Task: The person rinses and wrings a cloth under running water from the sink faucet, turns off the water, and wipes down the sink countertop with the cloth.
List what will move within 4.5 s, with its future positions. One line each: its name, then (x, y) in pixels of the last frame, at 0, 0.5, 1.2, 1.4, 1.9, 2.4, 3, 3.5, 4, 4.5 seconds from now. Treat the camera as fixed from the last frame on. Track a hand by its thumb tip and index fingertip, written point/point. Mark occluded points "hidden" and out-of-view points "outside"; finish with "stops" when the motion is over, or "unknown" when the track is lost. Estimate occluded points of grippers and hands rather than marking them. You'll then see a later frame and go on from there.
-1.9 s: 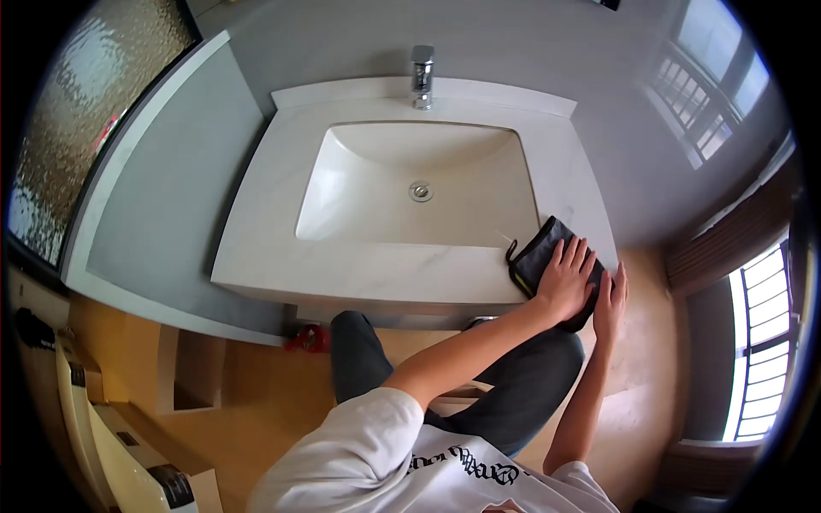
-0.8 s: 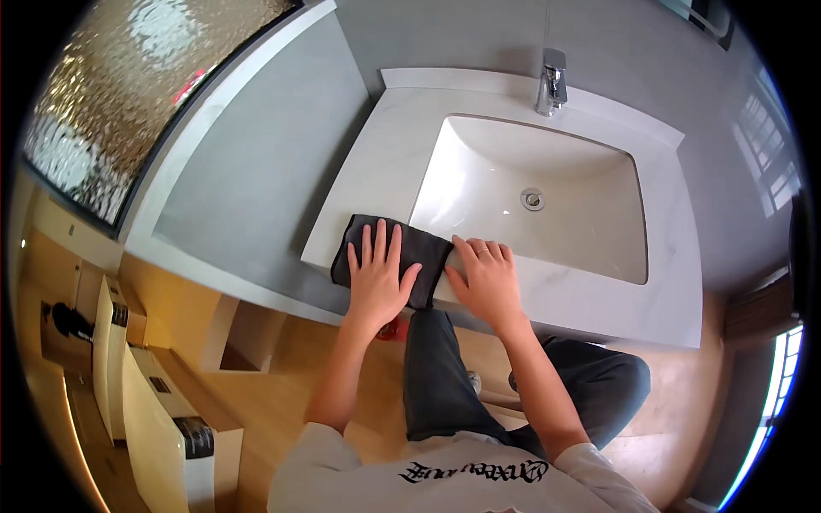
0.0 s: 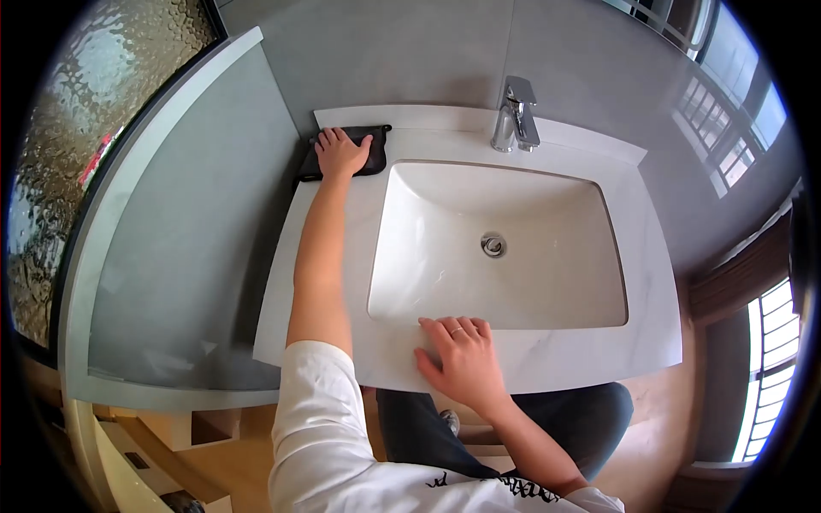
dark gray cloth: (345, 151) (328, 289) (351, 180) (401, 153) (491, 166) (537, 175) (593, 169) (634, 224) (635, 303) (622, 202)
left hand: (366, 139)/(333, 127) (363, 282)/(335, 242) (375, 158)/(343, 148) (421, 133)/(382, 128) (514, 159)/(501, 165) (559, 167)/(547, 157) (613, 155)/(600, 162) (657, 239)/(649, 210) (649, 307)/(658, 286) (637, 197)/(631, 176)
right hand: (426, 351)/(428, 324) (429, 358)/(433, 328) (435, 356)/(438, 323) (437, 351)/(440, 320) (468, 387)/(476, 348) (639, 354)/(654, 321) (649, 302)/(664, 282) (674, 296)/(688, 285) (687, 302)/(694, 291) (674, 305)/(686, 289)

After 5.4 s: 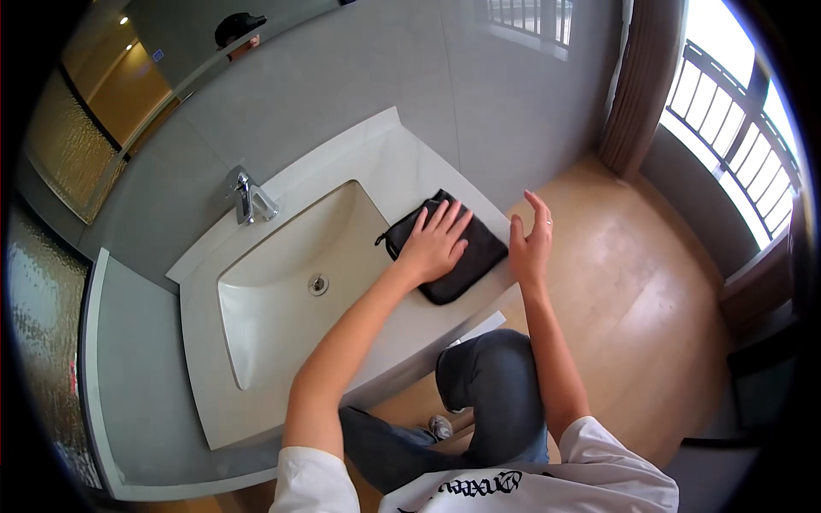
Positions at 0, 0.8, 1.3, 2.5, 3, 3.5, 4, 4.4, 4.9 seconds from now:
dark gray cloth: (445, 248) (419, 177) (410, 158) (358, 364) (286, 401) (235, 422) (231, 412) (232, 421) (223, 388)
left hand: (464, 244)/(467, 212) (437, 165)/(428, 146) (426, 143)/(414, 132) (392, 375)/(367, 336) (307, 398)/(276, 374) (242, 408)/(221, 392) (234, 393)/(215, 376) (237, 403)/(219, 388) (226, 368)/(207, 354)
right hand: (518, 216)/(529, 193) (504, 236)/(506, 220) (508, 236)/(506, 222) (460, 321)/(468, 282) (391, 352)/(391, 313) (260, 409)/(249, 387) (261, 410)/(254, 396) (263, 417)/(251, 405) (258, 422)/(245, 403)

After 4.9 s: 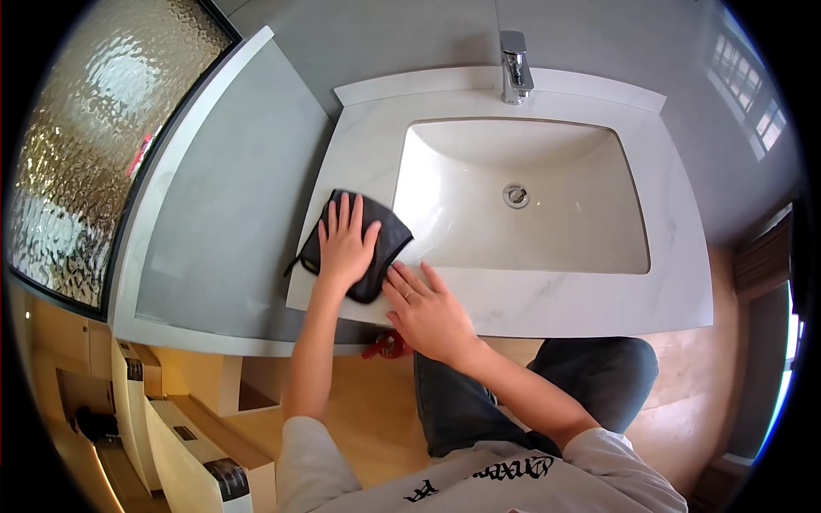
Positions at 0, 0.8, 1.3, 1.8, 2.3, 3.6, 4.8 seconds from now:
dark gray cloth: (354, 245) (377, 135) (340, 278) (489, 308) (592, 305) (678, 295) (670, 200)
left hand: (375, 225)/(356, 197) (391, 118)/(372, 107) (359, 261)/(340, 233) (529, 309)/(514, 265) (619, 314)/(624, 275) (576, 297)/(573, 265) (579, 302)/(575, 269)
right hand: (394, 313)/(392, 283) (394, 316)/(389, 282) (398, 314)/(393, 289) (565, 320)/(565, 292) (626, 336)/(626, 310) (679, 303)/(688, 281) (652, 183)/(674, 166)

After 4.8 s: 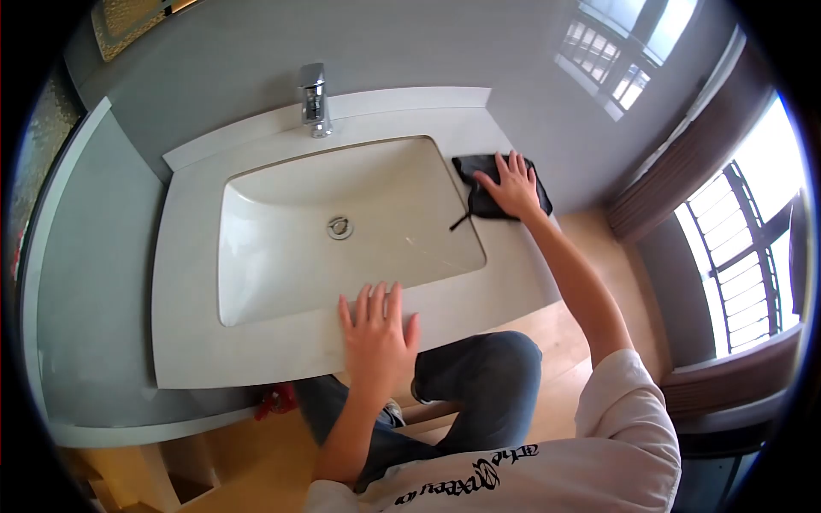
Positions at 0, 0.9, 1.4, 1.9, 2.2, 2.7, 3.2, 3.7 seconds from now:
dark gray cloth: (502, 186) (478, 132) (501, 173) (482, 173) (470, 174) (457, 138) (482, 185) (496, 223)
left hand: (411, 317)/(396, 287) (472, 310)/(458, 271) (473, 310)/(458, 272) (470, 307)/(456, 272) (472, 309)/(456, 273) (474, 308)/(459, 274) (474, 308)/(460, 277) (459, 302)/(458, 276)
right hand: (476, 176)/(502, 152) (454, 121)/(488, 107) (479, 164)/(507, 143) unknown

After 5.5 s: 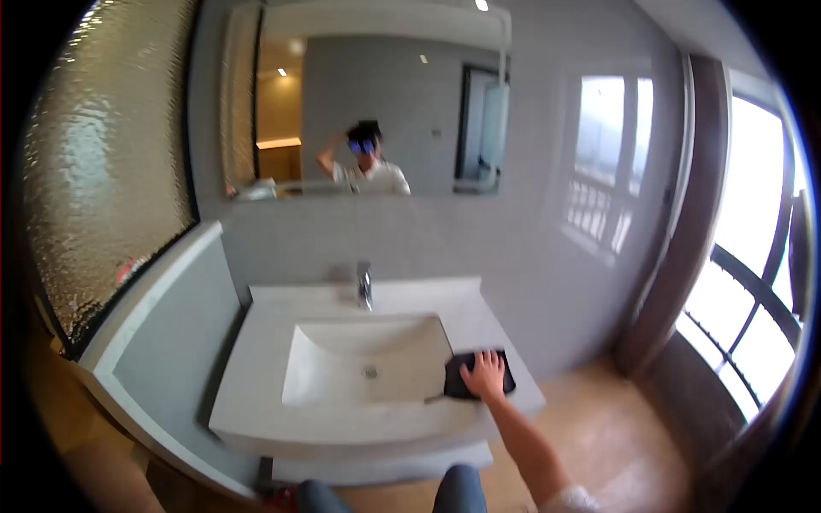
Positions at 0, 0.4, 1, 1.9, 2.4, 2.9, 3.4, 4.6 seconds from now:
dark gray cloth: hidden (478, 366) (477, 365) (481, 382) (470, 348) (459, 308) (479, 352) (482, 377)

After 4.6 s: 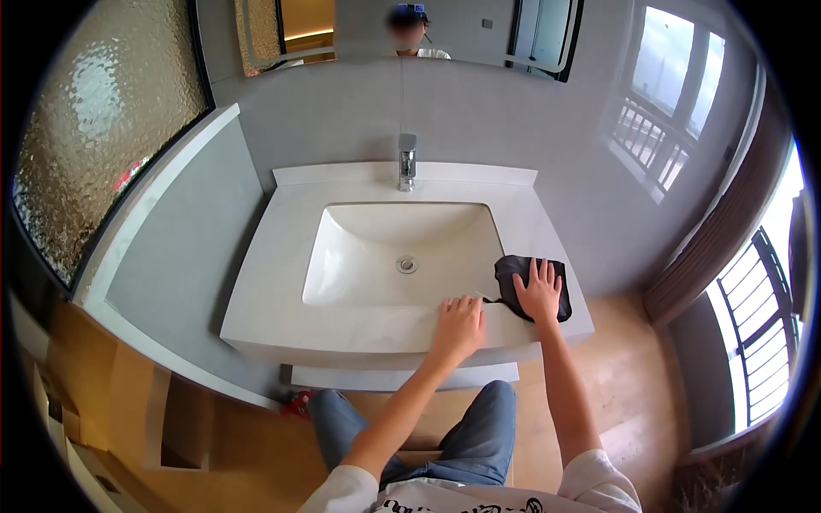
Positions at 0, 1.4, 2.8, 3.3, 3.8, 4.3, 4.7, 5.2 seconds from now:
dark gray cloth: (532, 287) (563, 297) (564, 314) (383, 335) (402, 333) (310, 333) (258, 319) (278, 330)
left hand: (482, 317)/(477, 304) (359, 305)/(355, 309) (357, 307)/(354, 309) (331, 302)/(334, 296) (449, 326)/(429, 299) (350, 335)/(331, 308) (287, 301)/(266, 285) (309, 331)/(288, 305)
right hand: (516, 277)/(537, 260) (555, 282)/(575, 271) (552, 310)/(571, 295) (351, 363)/(359, 326) (470, 302)/(479, 284) (464, 306)/(472, 307) stops

